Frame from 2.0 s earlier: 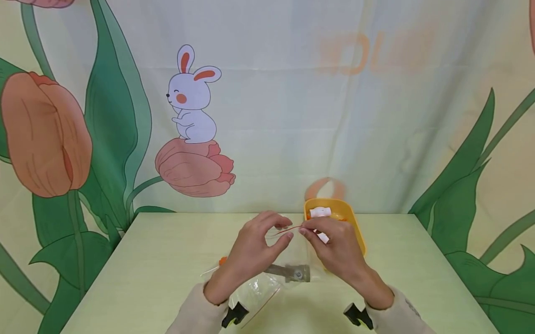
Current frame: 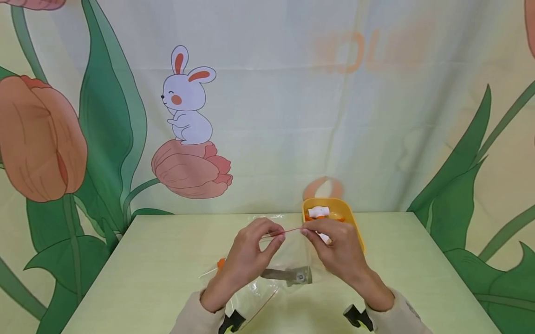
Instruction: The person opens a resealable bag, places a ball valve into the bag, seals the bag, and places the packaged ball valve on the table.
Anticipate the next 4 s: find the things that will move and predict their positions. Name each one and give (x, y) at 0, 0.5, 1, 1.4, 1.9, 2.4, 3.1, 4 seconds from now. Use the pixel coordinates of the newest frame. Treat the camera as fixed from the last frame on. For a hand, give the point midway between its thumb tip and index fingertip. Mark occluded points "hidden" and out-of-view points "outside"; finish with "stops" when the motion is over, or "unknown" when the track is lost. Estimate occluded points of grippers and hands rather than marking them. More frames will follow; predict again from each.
left hand: (277, 229) (274, 229) (271, 230) (270, 230) (268, 230) (264, 232) (260, 232) (257, 231)
right hand: (291, 225) (291, 224) (294, 224) (296, 223) (299, 222) (302, 221) (304, 219) (311, 217)

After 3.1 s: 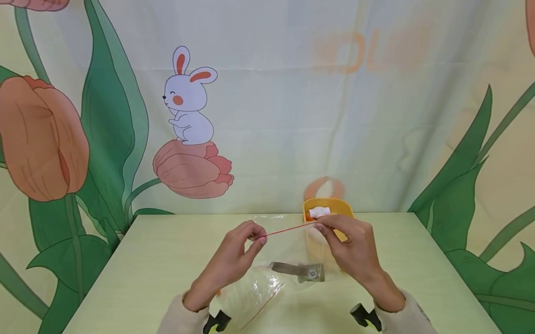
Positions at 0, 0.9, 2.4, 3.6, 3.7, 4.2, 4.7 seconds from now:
clear resealable bag containing a metal ball valve: (294, 258) (294, 256) (289, 255) (285, 265) (284, 267) (280, 279) (280, 289)
left hand: (261, 232) (258, 231) (253, 226) (259, 230) (260, 231) (259, 242) (261, 250)
right hand: (305, 219) (312, 217) (315, 220) (315, 237) (314, 238) (314, 225) (313, 230)

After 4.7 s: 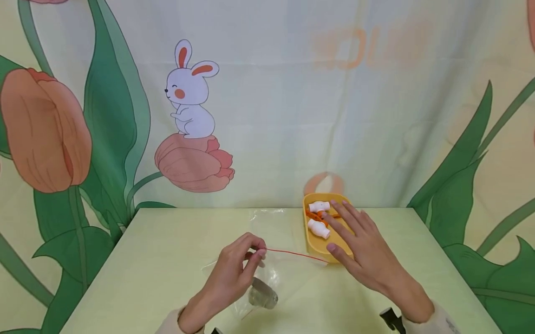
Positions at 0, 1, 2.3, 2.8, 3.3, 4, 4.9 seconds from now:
clear resealable bag containing a metal ball valve: (280, 280) (289, 301) (272, 288) (272, 283) (277, 279) stops
left hand: (261, 242) (271, 264) (247, 239) (249, 234) (250, 235) (250, 230) (260, 223)

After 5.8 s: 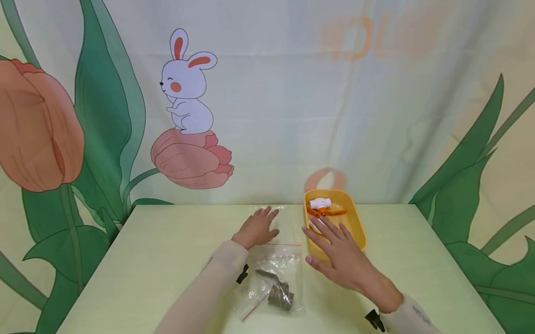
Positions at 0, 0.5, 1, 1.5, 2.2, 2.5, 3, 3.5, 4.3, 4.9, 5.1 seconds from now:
empty clear resealable bag: (275, 229) (275, 229) (275, 230) (278, 222) (277, 202) (274, 191) (277, 191) (277, 202) (280, 213) (282, 217) (283, 218)
left hand: (271, 215) (272, 223) (266, 226) (270, 214) (269, 192) (265, 185) (259, 185) (255, 190) (260, 197) (265, 201) (261, 198)

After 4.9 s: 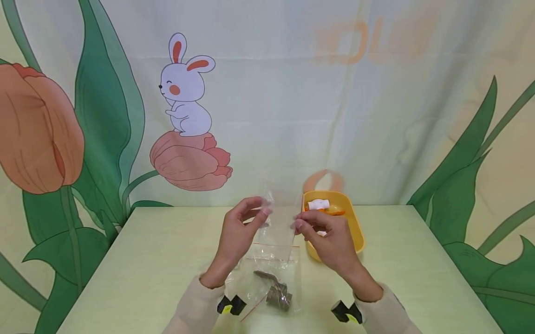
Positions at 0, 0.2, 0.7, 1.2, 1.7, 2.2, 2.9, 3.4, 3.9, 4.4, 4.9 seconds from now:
empty clear resealable bag: (278, 217) (279, 217) (280, 215) (283, 216) (285, 223) (285, 231) (285, 243) (280, 247) (271, 249) (267, 248) (265, 249)
left hand: (263, 202) (259, 199) (264, 207) (279, 216) (277, 216) (266, 214) (259, 224) (258, 225) (255, 226) stops
right hand: (286, 218) (287, 217) (288, 216) (284, 217) (282, 221) (291, 220) (298, 223) (295, 226) (302, 219) (314, 202) (312, 194)

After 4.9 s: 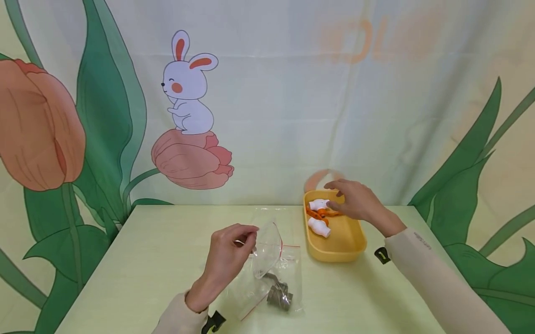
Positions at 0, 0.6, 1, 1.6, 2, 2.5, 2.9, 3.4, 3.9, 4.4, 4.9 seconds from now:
empty clear resealable bag: (267, 249) (266, 249) (267, 249) (266, 252) (265, 252) (266, 251) (266, 250) (265, 249) (264, 248) (264, 246) (268, 238)
white ball valve with orange handle: (319, 225) (319, 225) (319, 225) (319, 225) (319, 228) (322, 230) (329, 232) (333, 227) (331, 217) (328, 212) (325, 201)
right hand: (314, 194) (311, 200) (305, 208) (304, 220) (303, 224) (307, 226) (311, 224) (319, 220) (320, 212) (318, 206) (316, 203)

